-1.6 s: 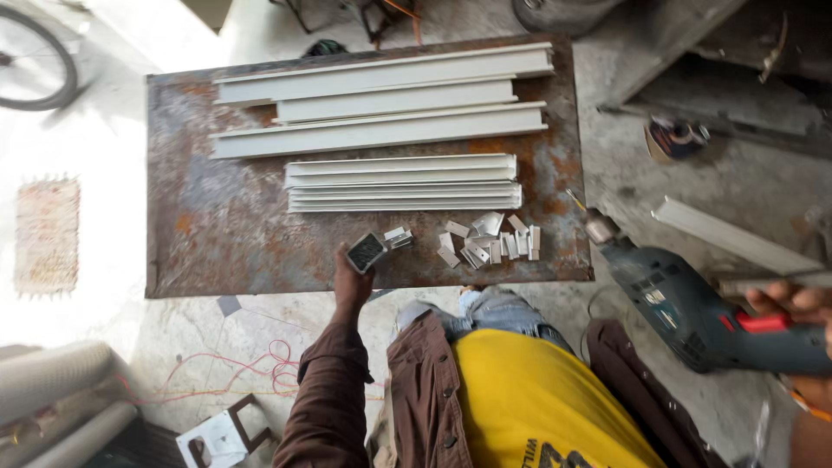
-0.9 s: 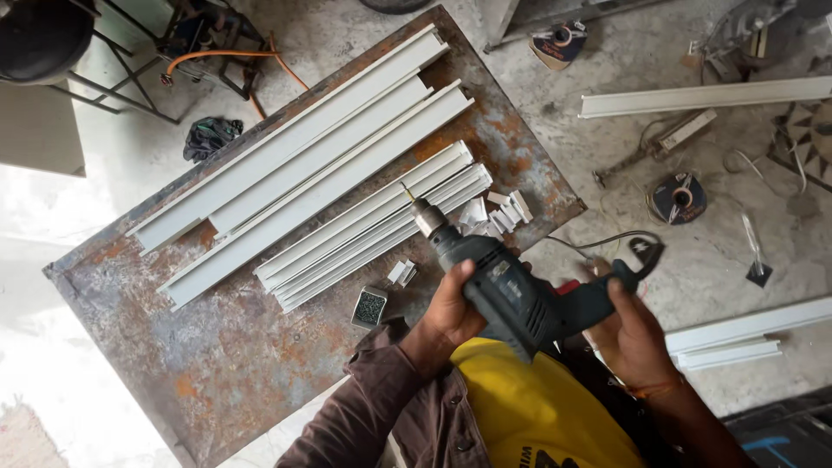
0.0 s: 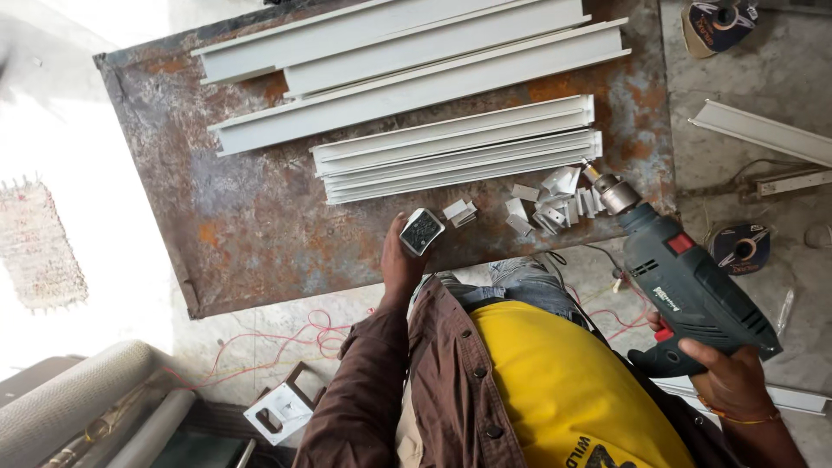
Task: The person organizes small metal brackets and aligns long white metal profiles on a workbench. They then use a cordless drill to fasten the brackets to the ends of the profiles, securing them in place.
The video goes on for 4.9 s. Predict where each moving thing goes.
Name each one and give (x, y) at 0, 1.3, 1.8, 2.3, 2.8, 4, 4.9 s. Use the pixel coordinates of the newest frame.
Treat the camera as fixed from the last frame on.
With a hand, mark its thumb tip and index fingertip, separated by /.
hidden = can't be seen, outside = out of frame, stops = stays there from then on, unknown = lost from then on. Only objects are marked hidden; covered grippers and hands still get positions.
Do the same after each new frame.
dark green power drill: (689, 286) (652, 275) (639, 270) (642, 276) (654, 275) (604, 317) (708, 306)
small grey screw box: (421, 231) (314, 257) (306, 260) (278, 249) (254, 223) stops
pile of small screws: (420, 233) (336, 238) stops
left hand: (431, 247)/(402, 214) (312, 268)/(310, 238) (305, 272)/(305, 241) (295, 260)/(267, 238) (335, 244)/(305, 230) (402, 222)/(412, 217) (575, 175)/(585, 178)
right hand: (686, 345)/(673, 306) (659, 334)/(654, 293) (645, 329)/(639, 287) (646, 335)/(646, 297) (656, 338)/(655, 293) (610, 378)/(605, 341) (726, 371)/(733, 303)

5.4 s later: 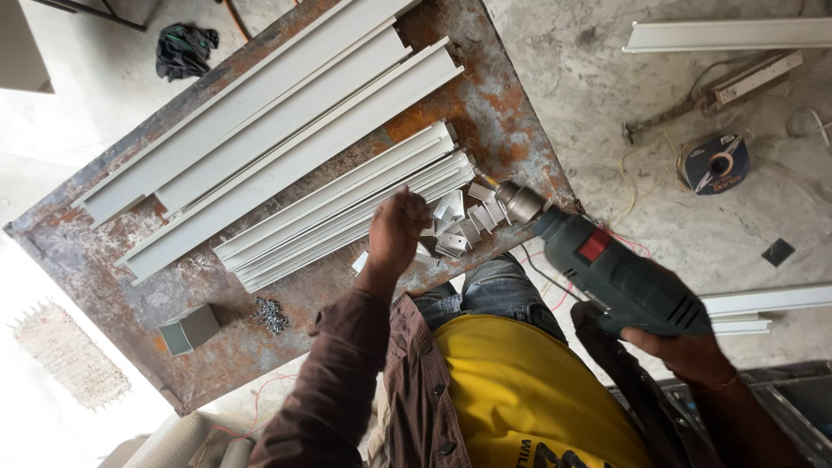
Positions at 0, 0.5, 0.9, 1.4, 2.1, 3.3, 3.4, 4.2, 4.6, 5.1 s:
dark green power drill: (621, 276) (583, 257) (530, 232) (516, 217) (501, 213) (547, 241) (564, 248) (559, 218) (566, 187) (584, 225)
left hand: (417, 187)/(433, 196) (468, 202)/(473, 152) (457, 198)/(472, 159) (464, 199)/(473, 159) (467, 193)/(471, 159) (467, 196)/(466, 149) (459, 182)/(444, 149) (436, 209)/(431, 178) (436, 210)/(429, 181) (420, 202)/(419, 199)
right hand: (628, 334)/(636, 272) (595, 319)/(612, 255) (539, 281)/(563, 221) (520, 264)/(551, 203) (522, 267)/(523, 178) (584, 299)/(590, 221) (576, 310)/(597, 231) (553, 260)/(562, 238) (560, 230)/(563, 210) (588, 272)/(586, 250)

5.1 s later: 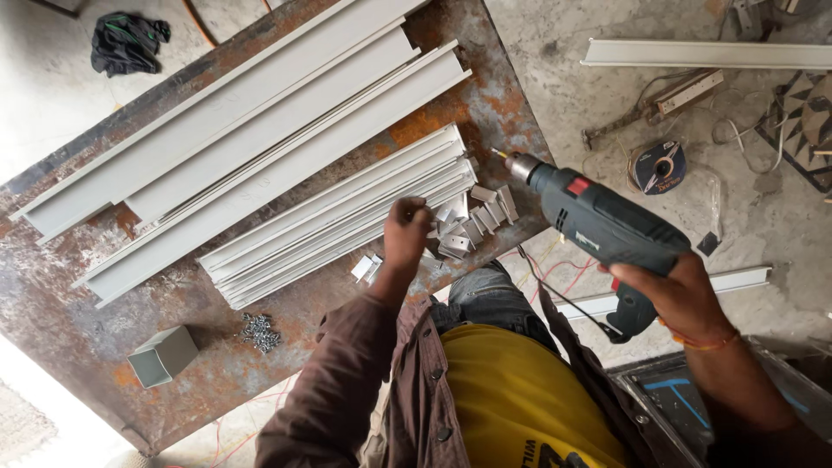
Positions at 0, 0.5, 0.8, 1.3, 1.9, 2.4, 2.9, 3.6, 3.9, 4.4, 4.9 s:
dark green power drill: (608, 224) (595, 298) (580, 308) (565, 316) (561, 242) (537, 210) (524, 195) (518, 194) (516, 186) (548, 227) (573, 285)
left hand: (430, 206)/(426, 203) (422, 214)/(425, 205) (421, 219)/(426, 212) (424, 221)/(430, 216) (450, 212)/(433, 185) (440, 210)/(440, 185) (433, 209)/(441, 192) (437, 210)/(443, 194) (437, 211)/(443, 195) (441, 204)/(441, 179) (422, 213)/(428, 205)
right hand: (616, 269)/(610, 248) (616, 359)/(610, 327) (602, 367)/(597, 335) (585, 378)/(589, 314) (577, 293)/(595, 240) (553, 251)/(571, 196) (541, 237)/(543, 170) (553, 243)/(536, 160) (554, 233)/(530, 153) (591, 275)/(563, 192) (587, 344)/(598, 283)

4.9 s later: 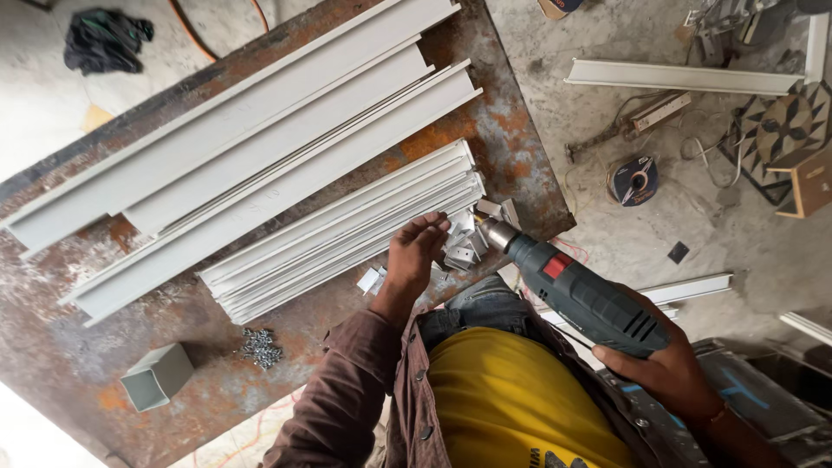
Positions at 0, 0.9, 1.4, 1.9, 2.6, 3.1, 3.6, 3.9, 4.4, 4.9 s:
dark green power drill: (585, 296) (572, 309) (586, 295) (577, 296) (576, 228) (547, 205) (542, 198) (539, 194) (531, 194) (524, 201)
left hand: (431, 225)/(436, 218) (440, 216)/(444, 211) (446, 203)/(449, 203) (447, 203)/(453, 203) (465, 190)/(466, 151) (469, 190)/(473, 152) (468, 182)/(476, 154) stops
right hand: (601, 353)/(608, 294) (594, 364)/(599, 298) (608, 350)/(610, 285) (597, 348)/(605, 282) (595, 275)/(611, 216) (564, 251)/(577, 192) (553, 240)/(570, 184) (549, 237)/(566, 180) (549, 242)/(553, 168) (557, 259)/(546, 174)

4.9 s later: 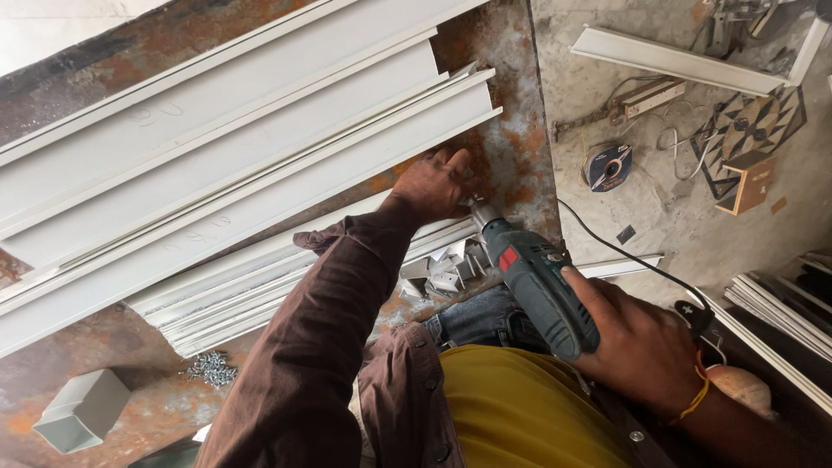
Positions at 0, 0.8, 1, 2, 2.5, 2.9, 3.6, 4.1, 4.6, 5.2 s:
dark green power drill: (536, 283) (540, 287) (545, 293) (542, 281) (541, 280) (541, 278) (585, 347) (560, 399) (547, 407) (569, 352)
left hand: (472, 216)/(478, 188) (470, 216)/(482, 185) (467, 216)/(479, 186) (468, 216)/(479, 182) (467, 216)/(479, 181) (467, 217)/(477, 176) (430, 210)/(431, 199) (435, 259)/(451, 246) (423, 262)/(438, 246) (442, 237)/(449, 222)
right hand: (560, 356)/(567, 264) (569, 349)/(559, 264) (570, 344)/(559, 267) (568, 340)/(554, 264) (570, 333)/(550, 264) (577, 307)/(536, 273) (586, 407)/(602, 352) (564, 460)/(587, 397) (551, 467)/(572, 404) (584, 408)/(603, 342)

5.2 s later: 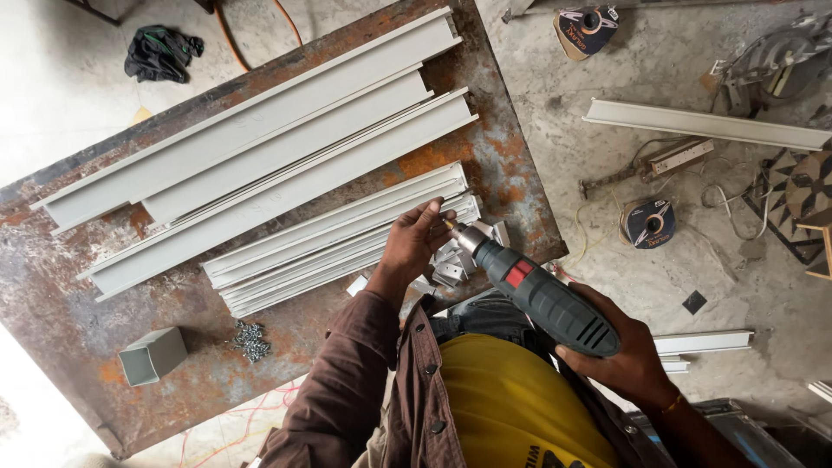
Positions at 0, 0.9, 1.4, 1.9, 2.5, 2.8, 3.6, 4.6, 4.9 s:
dark green power drill: (543, 296) (552, 230) (511, 198) (509, 194) (510, 198) (503, 196) (572, 236) (604, 295) (603, 298)
short white metal profile: (334, 221) (334, 221) (324, 219) (320, 219) (320, 219) (315, 223) (323, 216) (319, 169) (329, 170)
left hand: (432, 207)/(443, 206) (436, 205)/(411, 179) (448, 203)/(421, 177) (449, 206)/(424, 177) (435, 198)/(429, 181) (434, 196)/(428, 184) (450, 202)/(428, 174) (322, 100)/(351, 120) (335, 105)/(361, 123)
right hand: (563, 350)/(575, 286) (567, 276)/(581, 219) (528, 238)/(531, 179) (530, 237)/(531, 171) (556, 237)/(522, 167) (545, 221)/(514, 170) (584, 283)/(610, 225) (615, 343)/(641, 300) (614, 347)/(638, 304)

